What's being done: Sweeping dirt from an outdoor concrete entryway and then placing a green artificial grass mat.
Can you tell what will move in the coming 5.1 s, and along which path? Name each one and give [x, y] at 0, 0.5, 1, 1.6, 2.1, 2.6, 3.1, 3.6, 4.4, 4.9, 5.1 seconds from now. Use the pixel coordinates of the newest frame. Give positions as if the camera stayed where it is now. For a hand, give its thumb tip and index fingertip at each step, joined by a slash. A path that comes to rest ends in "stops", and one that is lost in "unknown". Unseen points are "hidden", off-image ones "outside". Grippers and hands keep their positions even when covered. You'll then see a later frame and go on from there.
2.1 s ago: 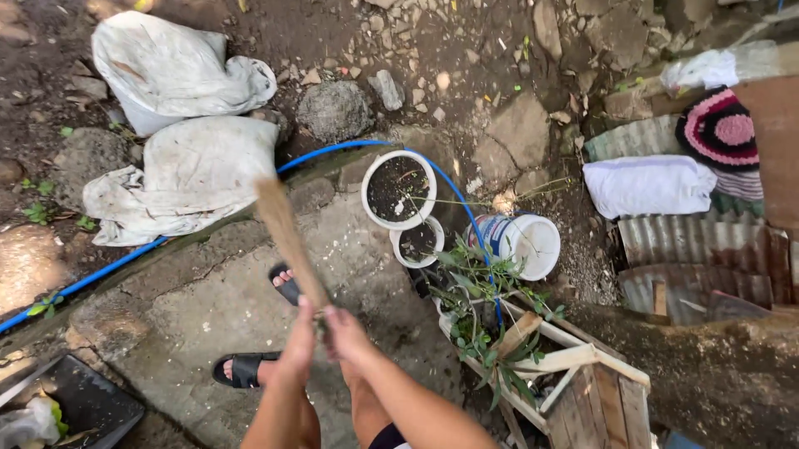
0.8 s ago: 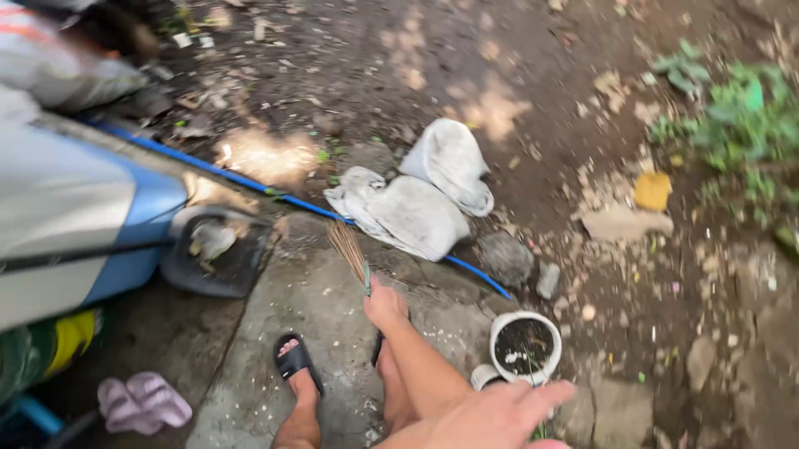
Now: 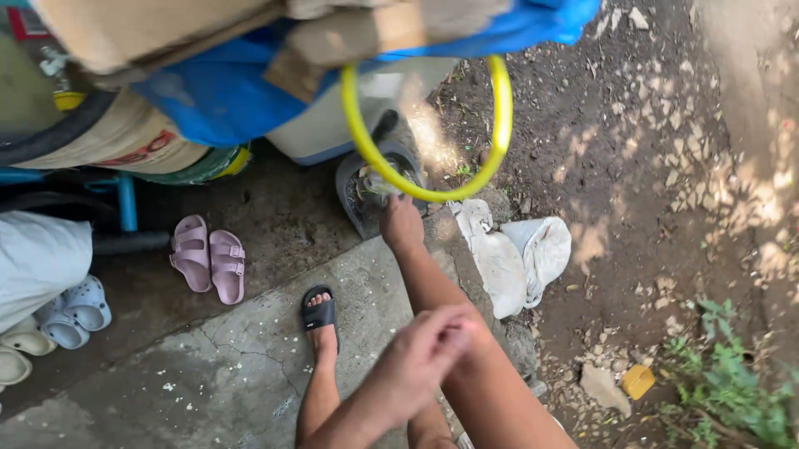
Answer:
brown stick broom: [378, 195] [354, 167] stops
pink buckle sandal: [191, 252] [191, 252] [191, 252] [187, 246] [101, 306] [100, 314] stops
pink buckle sandal: [227, 266] [227, 266] [227, 266] [232, 261] [155, 289] [142, 295] [148, 288] stops
small light blue clog: [60, 324] [60, 324] [60, 324] [60, 324] [60, 324] [59, 337] [49, 356] [73, 338] stops
small light blue clog: [87, 303] [87, 303] [87, 303] [87, 303] [87, 303] [96, 312] [75, 319] [95, 313] stops
cream clog with charms: [27, 339] [27, 339] [27, 339] [27, 339] [27, 339] [27, 339] [27, 339] [37, 347] stops
left hand: [469, 340]/[471, 310] [285, 281]/[283, 269] [203, 312]/[206, 309] [184, 265]/[187, 255] [107, 323]/[114, 313] [101, 328]/[83, 317] [44, 365]/[27, 360] [26, 370]/[20, 358] [12, 358]/[13, 362] [3, 382]/[10, 379] outside/[14, 379]
right hand: [390, 212]/[393, 201] [365, 155]/[386, 149] [247, 290]/[245, 277] [234, 269]/[230, 254] [157, 303]/[151, 287] [127, 320]/[115, 303] [58, 356]/[32, 352] [65, 358]/[50, 344] [76, 358]/[48, 347] [76, 365]/[60, 350] [77, 365]/[60, 348]

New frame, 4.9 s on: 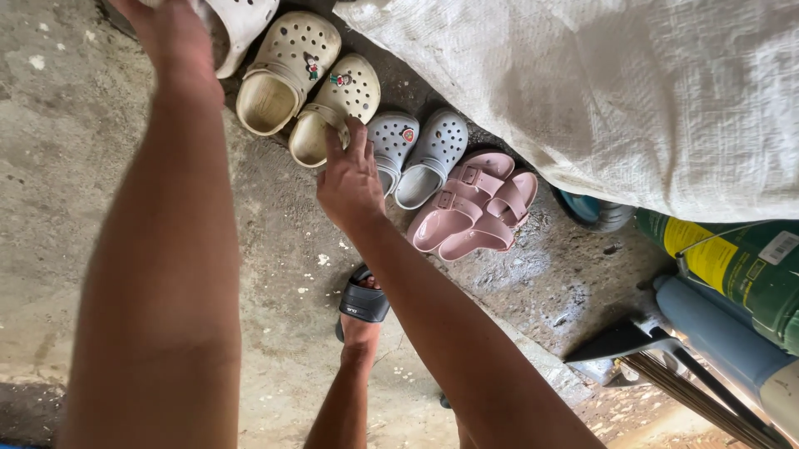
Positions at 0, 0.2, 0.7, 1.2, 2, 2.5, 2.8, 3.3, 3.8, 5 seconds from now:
pink buckle sandal: [459, 200] [459, 200] [459, 200] [477, 213] [592, 333] [592, 333] hidden hidden hidden hidden
pink buckle sandal: [493, 217] [493, 217] [515, 219] [510, 218] [568, 303] [568, 303] [568, 303] [568, 303] hidden hidden
white clog: [237, 22] [241, 26] [341, 69] [341, 69] [341, 69] [341, 69] hidden hidden hidden hidden
left hand: outside outside [376, 201]/[374, 190] [446, 227]/[446, 197] outside unknown
right hand: [327, 165]/[334, 117] [324, 163]/[338, 117] [487, 249]/[519, 211] [471, 239]/[489, 212] outside unknown

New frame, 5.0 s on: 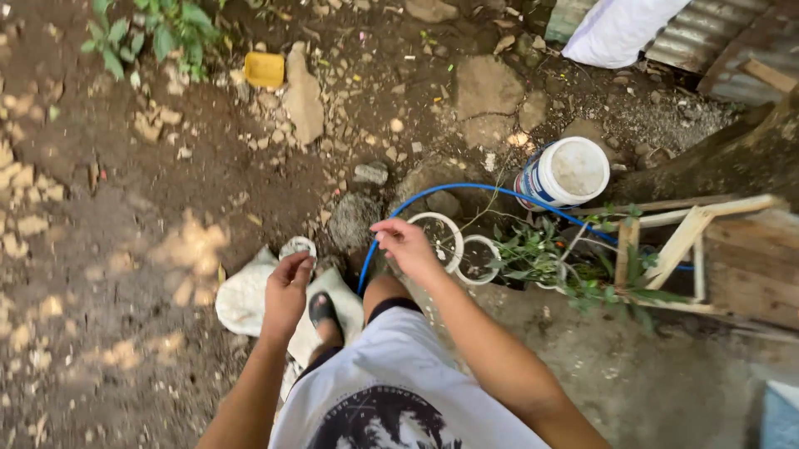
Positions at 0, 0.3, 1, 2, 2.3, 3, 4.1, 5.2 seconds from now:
left hand: [307, 261]/[308, 253] [302, 208]/[301, 196] [393, 61]/[395, 48] outside outside outside outside outside
right hand: [378, 237]/[373, 230] [393, 201]/[387, 195] [462, 76]/[466, 71] outside outside outside outside outside

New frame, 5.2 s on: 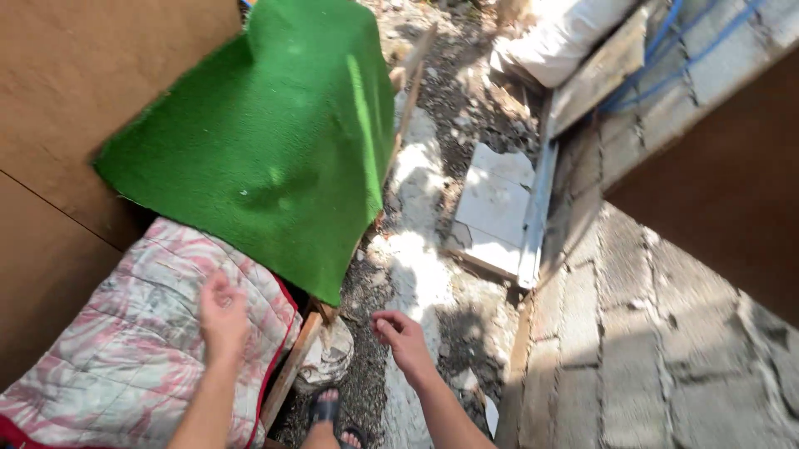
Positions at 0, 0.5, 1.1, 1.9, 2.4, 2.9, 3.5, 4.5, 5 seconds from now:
green artificial grass mat: [275, 150] [273, 135] [339, 101] [379, 154] [418, 184] outside outside hidden hidden
left hand: [238, 287]/[221, 278] [139, 165]/[123, 172] [299, 177]/[296, 147] [313, 239]/[303, 233] [274, 418]/[272, 405] unknown
right hand: [380, 321]/[373, 317] [363, 260]/[357, 258] [331, 84]/[328, 94] outside outside [337, 145]/[322, 143] outside unknown

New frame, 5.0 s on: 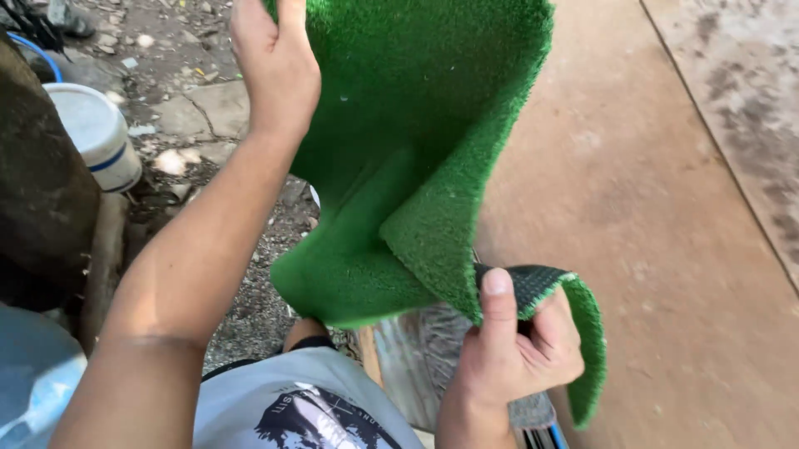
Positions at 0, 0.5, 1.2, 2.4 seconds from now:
green artificial grass mat: [406, 156] outside outside outside
right hand: [498, 274]/[499, 281] [352, 37]/[352, 32] outside outside

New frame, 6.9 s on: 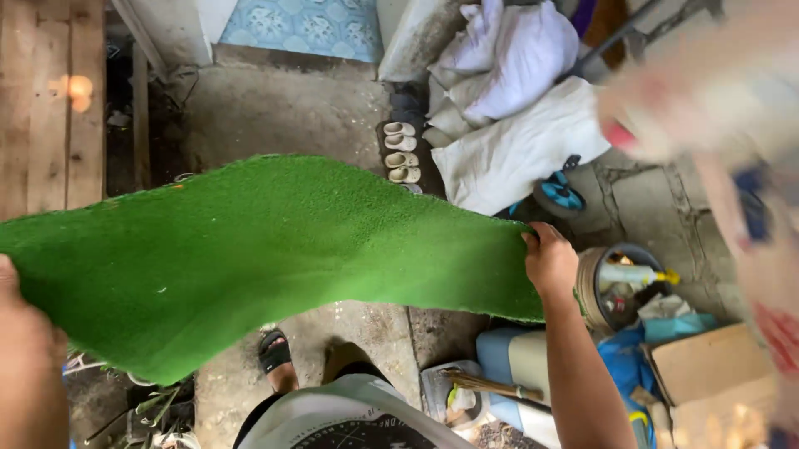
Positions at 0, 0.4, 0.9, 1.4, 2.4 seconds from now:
green artificial grass mat: [275, 249] [273, 136] [296, 63] [360, 91] [306, 119]
left hand: outside/[50, 261] [46, 173]/[48, 167] [303, 56]/outside [404, 30]/[384, 10] outside
right hand: [527, 233]/[531, 225] [478, 141]/[481, 138] [332, 31]/[331, 17] [389, 143]/[475, 124] [453, 142]/[457, 150]

